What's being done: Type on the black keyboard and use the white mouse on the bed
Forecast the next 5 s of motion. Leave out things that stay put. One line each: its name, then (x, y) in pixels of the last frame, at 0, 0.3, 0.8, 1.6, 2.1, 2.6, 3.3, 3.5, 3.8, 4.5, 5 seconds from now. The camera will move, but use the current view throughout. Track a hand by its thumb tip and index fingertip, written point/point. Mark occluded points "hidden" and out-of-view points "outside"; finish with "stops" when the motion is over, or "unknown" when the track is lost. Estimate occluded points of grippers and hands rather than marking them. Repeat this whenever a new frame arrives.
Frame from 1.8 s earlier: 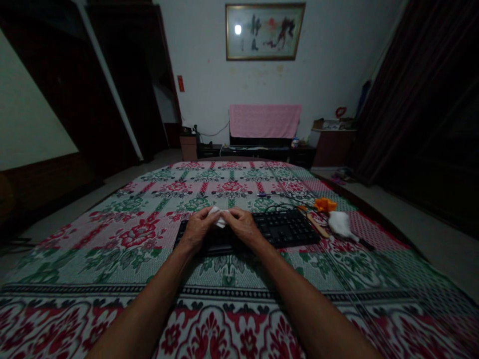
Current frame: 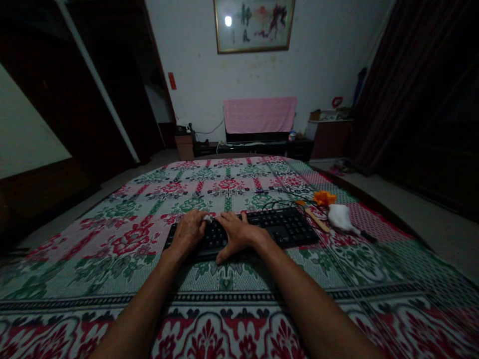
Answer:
left hand: (202, 221)/(207, 216) (202, 223)/(209, 221) (202, 223)/(209, 221) (201, 223)/(207, 222) (200, 224)/(205, 224) (205, 222)/(208, 223) (206, 224)/(212, 225) (200, 225)/(208, 223) (206, 225)/(213, 226) stops

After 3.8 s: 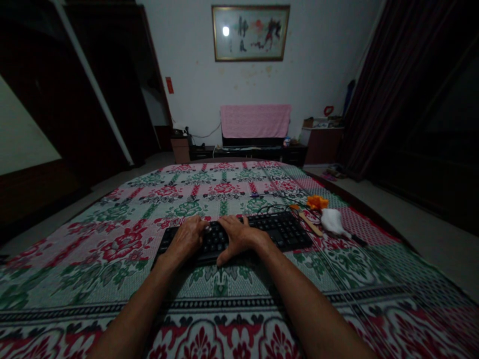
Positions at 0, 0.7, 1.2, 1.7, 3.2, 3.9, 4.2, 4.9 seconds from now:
crumpled white wipe: (205, 222) (206, 227) (205, 230) (205, 230) (198, 231) (200, 231) (204, 233) (201, 236)
left hand: (201, 229)/(208, 230) (199, 231)/(207, 231) (200, 232)/(207, 230) (199, 233)/(207, 230) (192, 233)/(200, 233) (193, 234)/(202, 234) stops

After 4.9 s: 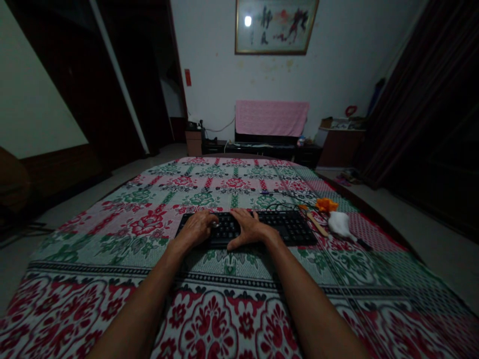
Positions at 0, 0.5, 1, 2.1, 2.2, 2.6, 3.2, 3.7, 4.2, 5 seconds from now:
left hand: (209, 224)/(216, 223) (210, 224)/(217, 223) (208, 225)/(215, 226) (210, 226)/(218, 226) (211, 226)/(220, 227) (208, 226)/(216, 227) (209, 228)/(217, 228) (208, 228)/(217, 229) (206, 230)/(215, 232) (208, 232)/(215, 234)

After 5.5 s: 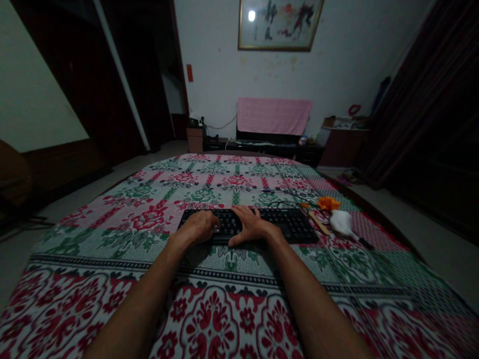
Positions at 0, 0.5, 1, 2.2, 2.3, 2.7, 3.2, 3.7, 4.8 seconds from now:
crumpled white wipe: (215, 227) (213, 227) (214, 229) (217, 215) (219, 213) (228, 213) stops
left hand: (209, 227)/(216, 230) (208, 227)/(215, 228) (208, 229)/(215, 226) (213, 223)/(214, 200) (214, 224)/(214, 199) (211, 226)/(221, 206) (199, 218)/(201, 212) (199, 219)/(201, 213) (203, 216)/(206, 209)
right hand: (230, 247)/(230, 209) (230, 247)/(231, 209) (229, 248)/(227, 212) (219, 217)/(216, 213) (221, 215)/(219, 209) (228, 209)/(227, 208) (236, 212)/(231, 207) (235, 214)/(229, 209) (235, 216)/(229, 210)

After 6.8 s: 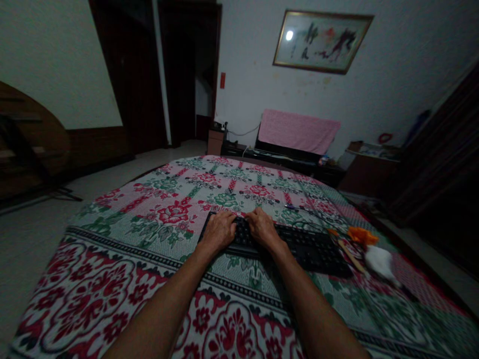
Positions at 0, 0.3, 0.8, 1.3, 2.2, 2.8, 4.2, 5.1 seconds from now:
crumpled white wipe: (245, 218) (250, 218) (250, 221) (252, 218) (254, 219) (258, 218) (262, 217) (261, 220)
right hand: (249, 219)/(245, 219) (253, 219)/(248, 217) (254, 222)/(249, 220) (255, 220)/(250, 219) (256, 221)/(251, 219) (259, 219)/(256, 215) (263, 218)/(261, 215) (261, 222)/(257, 220)

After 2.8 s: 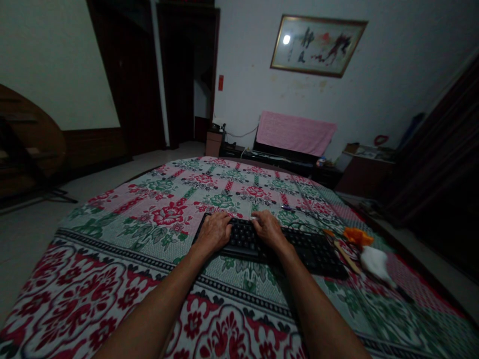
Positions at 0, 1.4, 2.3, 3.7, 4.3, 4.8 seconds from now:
crumpled white wipe: (254, 218) (258, 218) (257, 221) (258, 224) (248, 223) (244, 223)
right hand: (255, 220)/(252, 215) (259, 219)/(257, 215) (257, 223)/(253, 221) (260, 224)/(258, 225) (253, 223)/(248, 222) (248, 224)/(243, 222)

